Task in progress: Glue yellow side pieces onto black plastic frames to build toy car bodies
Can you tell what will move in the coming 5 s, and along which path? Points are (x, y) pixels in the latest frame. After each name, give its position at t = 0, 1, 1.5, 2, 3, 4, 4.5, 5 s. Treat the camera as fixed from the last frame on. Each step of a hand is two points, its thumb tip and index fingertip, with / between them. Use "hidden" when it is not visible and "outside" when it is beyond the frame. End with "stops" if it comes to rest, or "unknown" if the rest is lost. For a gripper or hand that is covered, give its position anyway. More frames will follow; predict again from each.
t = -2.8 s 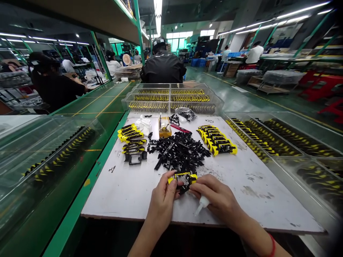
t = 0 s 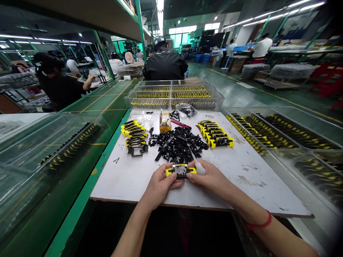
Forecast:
yellow and black toy car body: (181, 171) (183, 171) (183, 170) (176, 171) (174, 177) (159, 162) stops
small white glue bottle: (199, 168) (199, 165) (201, 162) (187, 159) (173, 156) (177, 139) (182, 151) (180, 158)
left hand: (177, 172)/(174, 165) (175, 180)/(184, 168) unknown
right hand: (188, 173)/(188, 170) (190, 164)/(190, 172) (188, 163)/(190, 166) (178, 160)/(181, 165) (174, 159)/(177, 162) (171, 141)/(172, 138) (177, 147)/(179, 146) (170, 156)/(171, 157)

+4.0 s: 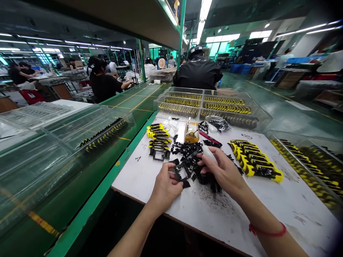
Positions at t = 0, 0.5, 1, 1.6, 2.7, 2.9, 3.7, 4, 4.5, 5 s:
small white glue bottle: (209, 155) (215, 171) (212, 178) (210, 177) (213, 177) (212, 176) (210, 174) (207, 171) (201, 170) (200, 171)
right hand: (202, 155)/(202, 152) (210, 164)/(211, 164) (199, 172)/(200, 173) (197, 173)/(198, 174) (200, 171)/(201, 172) (200, 171)/(201, 172) (204, 166)/(205, 167) (201, 163)/(203, 165) (196, 164)/(198, 164) (195, 164)/(197, 165)

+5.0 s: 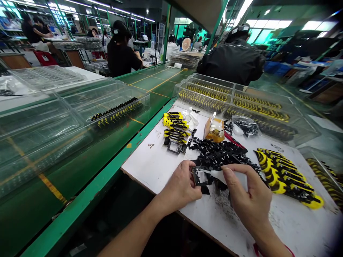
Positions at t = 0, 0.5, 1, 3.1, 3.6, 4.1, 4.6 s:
small white glue bottle: (230, 178) (231, 178) (232, 179) (276, 136) (252, 168) (256, 169) (250, 174)
narrow black plastic side piece: hidden hidden hidden hidden (213, 160) (213, 162) (216, 172)
right hand: (225, 169)/(225, 169) (226, 169)/(226, 169) (228, 169)/(227, 169) (262, 125)/(260, 125) (229, 155)/(229, 155) (228, 157)/(229, 155) (224, 165)/(223, 163)

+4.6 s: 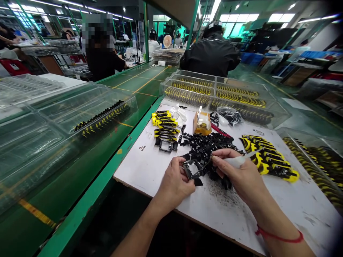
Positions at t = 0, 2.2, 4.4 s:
yellow and black toy car body: (192, 169) (206, 176) (224, 190)
left hand: (193, 182)/(186, 161) (191, 180)/(205, 165) (206, 189)/(211, 184)
right hand: (212, 157)/(212, 154) (215, 167)/(206, 160) unknown

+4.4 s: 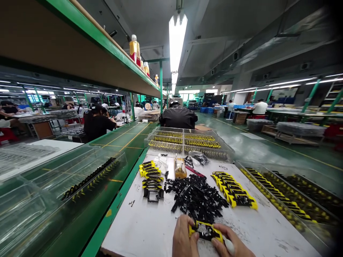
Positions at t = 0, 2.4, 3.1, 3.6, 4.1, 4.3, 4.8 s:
yellow and black toy car body: (205, 231) hidden hidden (213, 230) (254, 209) (249, 206) (246, 203)
small white glue bottle: hidden hidden hidden (238, 246) (278, 217) (270, 214) (265, 209)

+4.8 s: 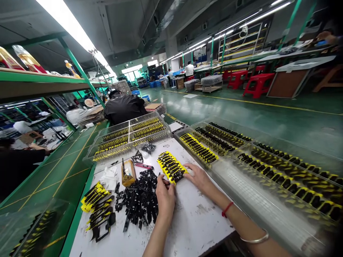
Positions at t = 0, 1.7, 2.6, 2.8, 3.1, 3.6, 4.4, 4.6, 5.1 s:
yellow and black toy car body: (178, 176) (169, 166) (170, 165) (170, 166) (168, 165) (168, 165) (169, 166) stops
small white glue bottle: (190, 171) (178, 162) (179, 161) (179, 161) (178, 162) (178, 161) (178, 158) (178, 160) (187, 156)
right hand: (185, 173)/(183, 167) (175, 164)/(173, 158) (175, 163)/(174, 158) (174, 164)/(173, 158) (174, 164)/(173, 158) (175, 164)/(173, 158) (174, 159)/(173, 155) (173, 161)/(172, 156) (179, 156)/(181, 153)

